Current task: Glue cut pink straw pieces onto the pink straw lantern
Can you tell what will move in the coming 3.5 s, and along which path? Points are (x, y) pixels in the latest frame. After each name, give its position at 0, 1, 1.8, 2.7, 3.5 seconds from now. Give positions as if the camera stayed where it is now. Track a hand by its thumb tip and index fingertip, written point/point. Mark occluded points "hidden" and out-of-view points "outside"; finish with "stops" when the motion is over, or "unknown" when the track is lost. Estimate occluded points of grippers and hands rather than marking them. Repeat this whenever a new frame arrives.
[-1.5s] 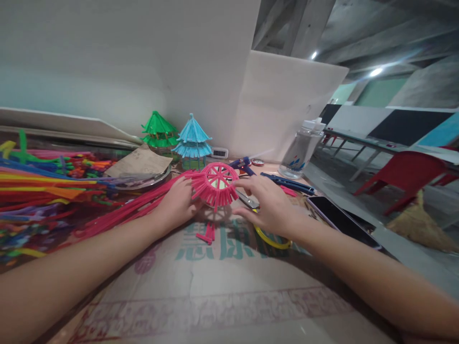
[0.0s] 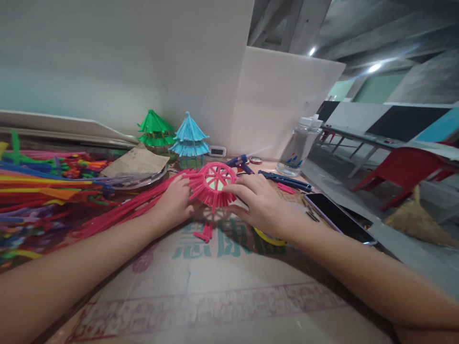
right hand: (227, 205)/(223, 193) (218, 207)/(222, 207) (220, 205)/(229, 210) (227, 200)/(227, 187) (223, 204)/(216, 188)

